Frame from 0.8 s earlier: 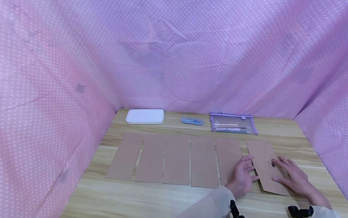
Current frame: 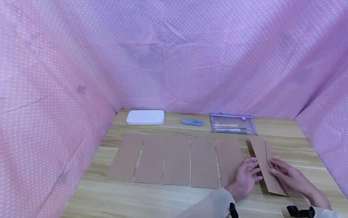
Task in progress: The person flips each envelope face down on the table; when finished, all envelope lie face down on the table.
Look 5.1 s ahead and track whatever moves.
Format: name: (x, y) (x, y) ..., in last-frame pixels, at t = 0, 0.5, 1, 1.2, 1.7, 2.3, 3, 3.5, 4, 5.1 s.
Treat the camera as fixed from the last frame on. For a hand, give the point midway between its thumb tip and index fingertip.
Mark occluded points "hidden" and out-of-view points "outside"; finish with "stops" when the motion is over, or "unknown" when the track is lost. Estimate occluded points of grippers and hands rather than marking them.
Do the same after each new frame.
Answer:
brown paper envelope: (266, 166) (269, 166) (271, 165) (272, 165) (275, 166) (278, 168) (281, 170) (282, 172) (284, 168) (274, 163)
left hand: (257, 163) (263, 163) (270, 168) (271, 169) (273, 174) (272, 178) (273, 183) (269, 182) (270, 184) (267, 185)
right hand: (272, 167) (274, 160) (280, 157) (282, 157) (287, 157) (292, 157) (288, 164) (287, 169) (289, 167) (292, 172)

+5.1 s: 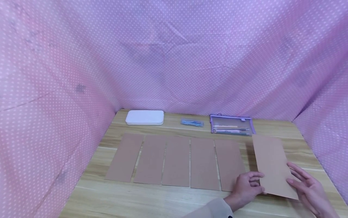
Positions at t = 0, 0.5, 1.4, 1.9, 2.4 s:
brown paper envelope: (273, 165) (269, 164) (261, 166) stops
left hand: (266, 186) (265, 186) (258, 179) (258, 179) unknown
right hand: (291, 174) (289, 178) (279, 179) (280, 177) unknown

